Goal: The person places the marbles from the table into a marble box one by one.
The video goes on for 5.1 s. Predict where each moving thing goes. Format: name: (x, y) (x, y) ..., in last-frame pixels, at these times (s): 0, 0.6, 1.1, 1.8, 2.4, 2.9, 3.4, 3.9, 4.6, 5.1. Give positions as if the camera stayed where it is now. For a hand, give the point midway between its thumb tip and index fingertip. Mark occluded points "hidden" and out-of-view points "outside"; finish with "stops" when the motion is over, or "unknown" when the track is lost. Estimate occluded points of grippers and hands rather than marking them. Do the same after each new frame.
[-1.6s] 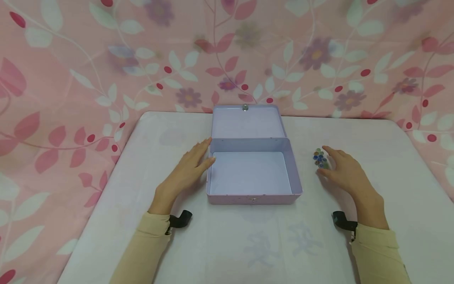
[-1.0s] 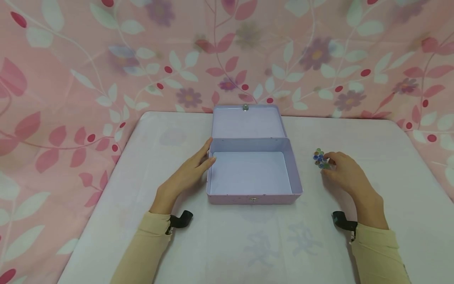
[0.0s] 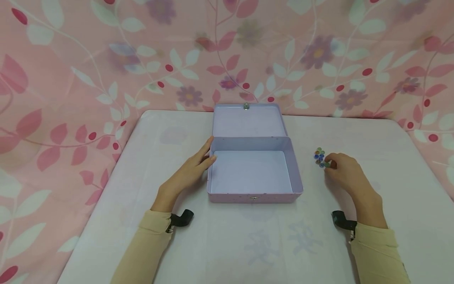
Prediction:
blue-gray glass marble: (327, 161) (328, 160) (321, 155) (302, 158) (279, 165) (267, 173) (262, 177) (267, 183) (253, 186) (235, 190)
right hand: (326, 166) (327, 163) (321, 157) (300, 158) (277, 165) (266, 171) (262, 173) (265, 175) (264, 169) (288, 155)

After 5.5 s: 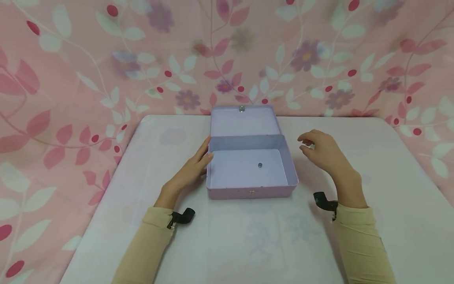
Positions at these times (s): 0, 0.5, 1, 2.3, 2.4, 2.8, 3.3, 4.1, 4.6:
green glass marble: hidden hidden (318, 155) (314, 149) (312, 148) (302, 148) (286, 150) (258, 167) (258, 172)
right hand: (300, 144) (312, 152) (318, 158) (314, 151) (312, 150) (301, 149) (284, 154) (256, 172) (256, 176)

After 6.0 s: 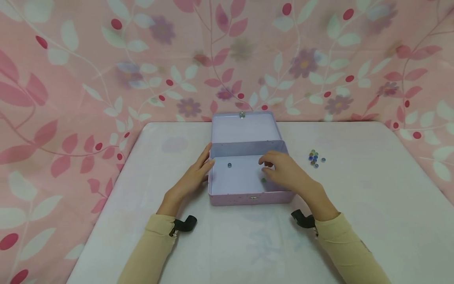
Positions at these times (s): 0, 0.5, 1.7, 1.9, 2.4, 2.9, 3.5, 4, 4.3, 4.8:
blue glass marble: (323, 159) (323, 159) (323, 159) (323, 159) (323, 159) (323, 159) (323, 157) (313, 149) (300, 150) (281, 156)
right hand: (261, 168) (277, 157) (318, 152) (323, 153) (327, 158) (323, 162) (322, 158) (313, 150) (299, 152) (280, 160)

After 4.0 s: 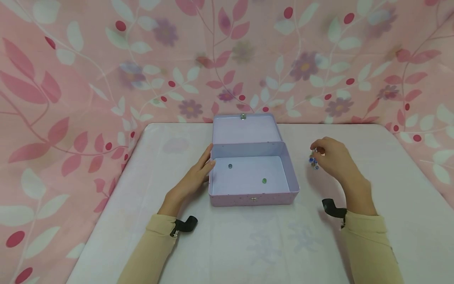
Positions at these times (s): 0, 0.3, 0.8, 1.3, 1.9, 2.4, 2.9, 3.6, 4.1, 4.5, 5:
blue glass marble: (314, 150) (300, 151) (282, 157) (271, 166) (270, 173) (269, 173) hidden hidden (278, 157) stops
right hand: (313, 152) (300, 153) (281, 161) (269, 170) (267, 177) (268, 177) (266, 175) (276, 162) (296, 154) (308, 155) (314, 164)

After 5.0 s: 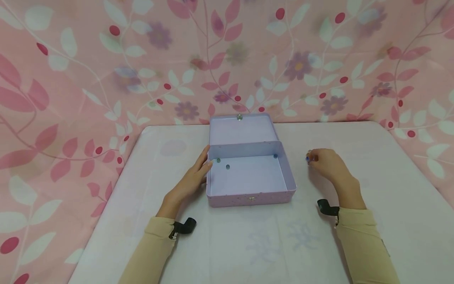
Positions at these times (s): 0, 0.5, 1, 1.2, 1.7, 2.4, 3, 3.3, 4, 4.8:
brown glass marble: hidden (311, 161) (311, 160) (310, 158) (300, 155) (283, 160) (270, 168) (268, 170) (267, 173) (233, 168)
right hand: (311, 162) (310, 164) (310, 163) (310, 160) (299, 156) (280, 163) (268, 172) (266, 175) (263, 177) (266, 173)

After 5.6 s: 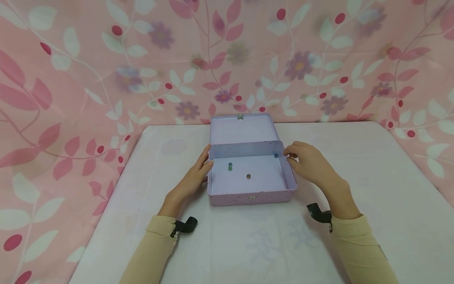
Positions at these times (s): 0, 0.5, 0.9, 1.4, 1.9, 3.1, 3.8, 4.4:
pale blue glass marble: hidden hidden hidden (314, 164) (315, 164) (307, 161) (286, 155) (264, 168)
right hand: (287, 158) (305, 155) (313, 163) (313, 168) (314, 167) (307, 162) (285, 158) (263, 172)

